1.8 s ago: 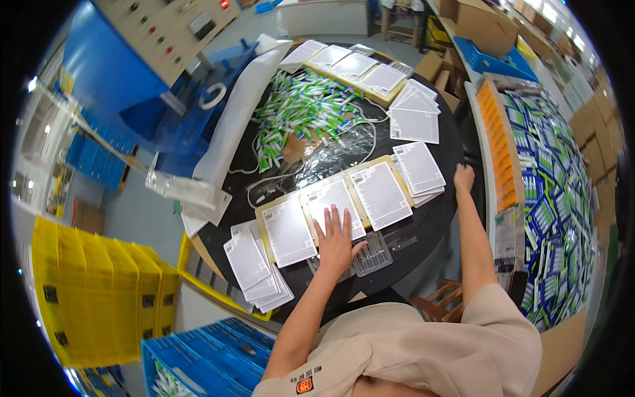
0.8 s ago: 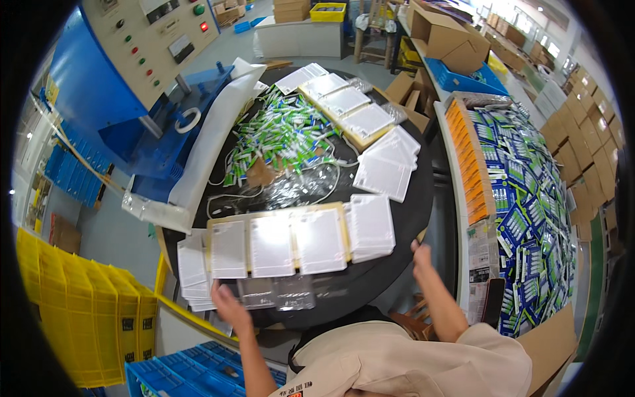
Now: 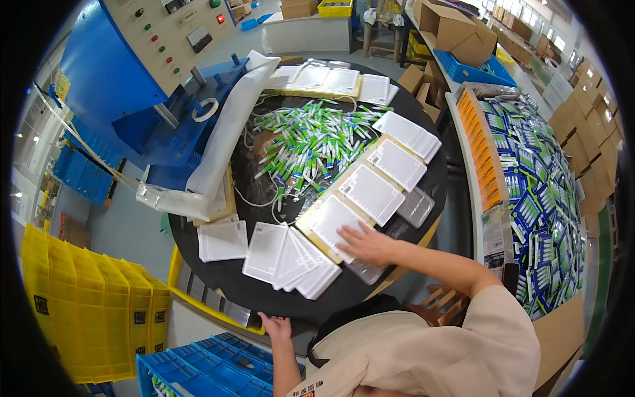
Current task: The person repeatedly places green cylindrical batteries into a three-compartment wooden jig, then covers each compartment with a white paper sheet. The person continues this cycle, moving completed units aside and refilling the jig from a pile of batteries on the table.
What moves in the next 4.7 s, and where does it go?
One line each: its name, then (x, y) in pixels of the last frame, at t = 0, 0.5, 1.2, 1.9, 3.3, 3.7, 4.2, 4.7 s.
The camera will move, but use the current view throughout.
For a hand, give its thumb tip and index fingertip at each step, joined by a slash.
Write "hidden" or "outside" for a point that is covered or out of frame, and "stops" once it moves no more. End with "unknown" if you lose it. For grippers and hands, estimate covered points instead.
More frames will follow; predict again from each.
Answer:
white-backed blister pack: (335, 226) (325, 225) (376, 196) (401, 172) hidden hidden hidden hidden
white-backed blister pack: (372, 194) (328, 228) (378, 199) hidden hidden hidden hidden hidden
white-backed blister pack: (398, 164) (398, 164) (380, 201) hidden hidden hidden hidden hidden
clear plastic blister tray: (365, 268) (365, 268) (289, 284) (287, 283) (280, 238) stops
clear plastic blister tray: (416, 206) (416, 206) (416, 206) (357, 258) (325, 222) stops
left hand: (255, 310)/(267, 301) (208, 285)/(219, 279) (287, 305)/(285, 299) (283, 301)/(285, 301) (280, 258)/(282, 252) (283, 255)/(279, 254) (324, 249)/(320, 226) (306, 255)/(296, 235)
right hand: (361, 254)/(341, 243) (336, 256)/(326, 239) (402, 220)/(396, 206) (357, 288)/(356, 270) (329, 241)/(326, 238) (357, 267)/(355, 254) (369, 282)/(367, 278) (377, 258)/(379, 254)

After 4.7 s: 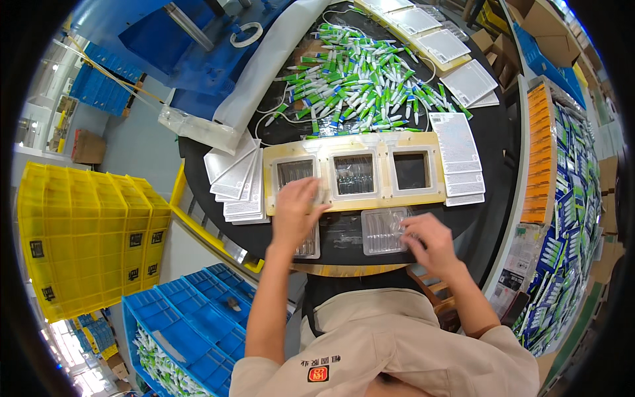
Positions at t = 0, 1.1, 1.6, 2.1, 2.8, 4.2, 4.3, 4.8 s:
clear plastic blister tray: (387, 230) (415, 170) stops
green and white tube: hidden hidden hidden hidden hidden (270, 179) (270, 180) (285, 169)
left hand: (325, 206)/(319, 180) (297, 200)/(297, 199) (291, 198)/(288, 194) (303, 260)/(303, 256) (314, 265)/(315, 257) (279, 195)/(273, 196) (279, 196)/(273, 197) (311, 189)/(300, 192)
right hand: (405, 237)/(409, 234) (413, 193)/(416, 187) (313, 203)/(312, 186) (319, 179)/(319, 167) (301, 194)/(289, 185) (306, 193)/(300, 177) (302, 194)/(297, 177) (319, 119)/(315, 113)

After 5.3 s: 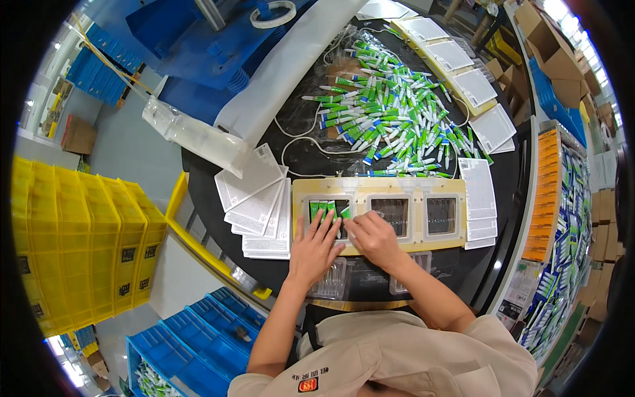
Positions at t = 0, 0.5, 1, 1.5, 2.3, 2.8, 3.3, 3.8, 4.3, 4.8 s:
green and white tube: hidden (370, 155) (364, 155) (346, 217) stops
green and white tube: hidden hidden hidden hidden (366, 137) (380, 217) stops
green and white tube: hidden hidden hidden hidden hidden (361, 127) (398, 220) (389, 209) (393, 214) (393, 214)
green and white tube: hidden hidden hidden hidden hidden hidden (413, 161) (404, 212) stops
green and white tube: hidden hidden hidden hidden hidden hidden hidden hidden (361, 153) (385, 203)
left hand: (340, 245)/(337, 218) (345, 251)/(346, 223) (341, 245)/(339, 217) (335, 242)/(335, 215) (350, 134)/(347, 130) (353, 138)/(352, 134) (379, 237)/(387, 229) (379, 239)/(379, 225) (357, 164)/(353, 154) (377, 212)/(379, 204)
right hand: (351, 231)/(350, 217) (381, 167)/(376, 157) (379, 158)/(375, 154) (351, 247)/(346, 239) (374, 154)/(372, 149) (382, 206)/(380, 195) (408, 174)/(411, 166) (392, 234)/(392, 223) (406, 167)/(404, 158) (394, 164)/(393, 155)

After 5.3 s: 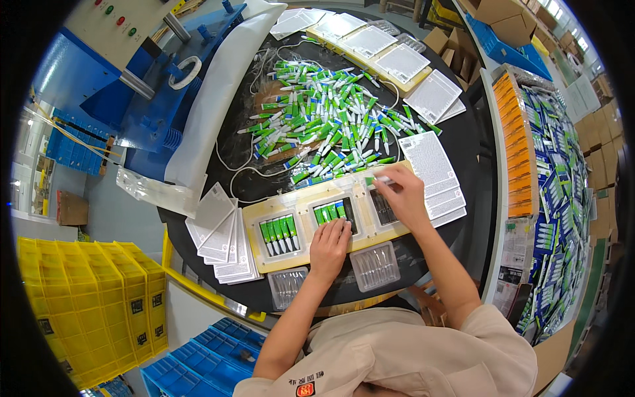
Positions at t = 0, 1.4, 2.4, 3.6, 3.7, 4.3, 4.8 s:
green and white tube: (377, 181) (347, 206) (348, 205) (349, 213) stops
green and white tube: hidden hidden hidden hidden (384, 162) (363, 173) (379, 200)
green and white tube: hidden hidden hidden hidden hidden (298, 158) (336, 187)
left hand: (348, 238)/(348, 224) (341, 252)/(338, 224) (343, 248)/(339, 223) (302, 278)/(291, 266) (294, 253)/(287, 242) (299, 168)/(297, 158) (319, 228)/(321, 219)
right hand: (372, 187)/(372, 179) (344, 223)/(343, 207) (346, 221)/(348, 212) (377, 201)/(374, 195) (377, 167)/(375, 162) (385, 190)/(374, 177) (380, 196)/(374, 184)

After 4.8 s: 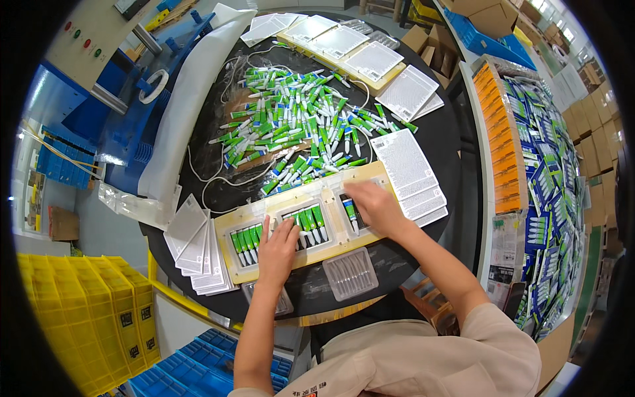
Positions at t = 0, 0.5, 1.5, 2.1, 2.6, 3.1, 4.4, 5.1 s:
green and white tube: (306, 194) (352, 229) (357, 205) stops
green and white tube: hidden (374, 196) (375, 200) (405, 206) hidden hidden hidden hidden
green and white tube: hidden hidden (407, 123) (407, 123) (409, 123) (358, 201) (363, 207) (364, 203)
left hand: (291, 236)/(293, 227) (346, 231)/(351, 220) (353, 249)/(351, 220) (345, 244)/(342, 214) (353, 245)/(353, 213) (358, 246)/(353, 213) (322, 183)/(319, 171) (333, 165)/(330, 159)
right hand: (353, 200)/(346, 188) (384, 201)/(383, 191) (382, 208)/(384, 197) (416, 203)/(410, 203) (433, 120)/(426, 114) (364, 214)/(364, 203) (362, 213)/(366, 205) (380, 178)/(380, 167)

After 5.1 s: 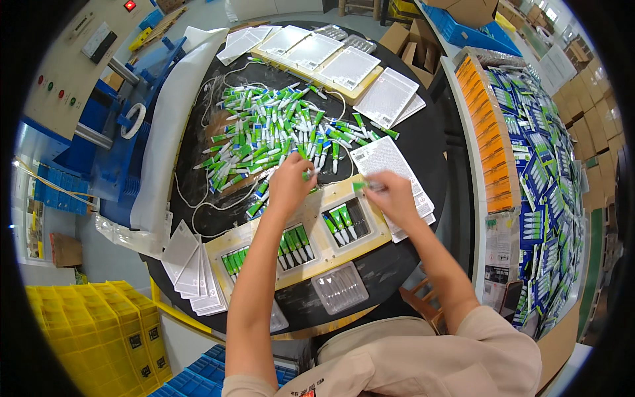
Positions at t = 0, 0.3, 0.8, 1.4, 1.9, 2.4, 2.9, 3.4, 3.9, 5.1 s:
green and white tube: (365, 186) (355, 207) (352, 211) (353, 215) (353, 215) (353, 215) (353, 215) hidden hidden hidden
green and white tube: (309, 175) (347, 218) (346, 215) (360, 227) (362, 210) (360, 215) (360, 215) hidden hidden hidden
white printed backing card: (382, 162) (382, 162) (382, 162) (382, 162) (382, 162) (382, 168) (380, 175) (346, 208) (349, 211) (357, 220)
white printed backing card: (180, 252) (180, 252) (180, 252) (180, 252) (180, 252) (180, 252) (180, 252) (183, 245) (190, 258) (266, 273)
left hand: (315, 181)/(311, 176) (347, 242)/(355, 231) (350, 242)/(359, 228) (360, 250)/(365, 239) (349, 248)/(334, 219) (358, 250)/(353, 219) (240, 268)/(227, 254) (193, 270)/(176, 257) (202, 284)/(187, 270) (282, 303)/(280, 282)
right hand: (362, 190)/(362, 179) (361, 217)/(363, 209) (361, 231)/(360, 219) (374, 224)/(368, 218) (371, 225)/(369, 217) (401, 197)/(389, 180) (400, 212)/(392, 197) (366, 255)/(355, 237) (372, 245)/(359, 228) (403, 196)/(388, 183)

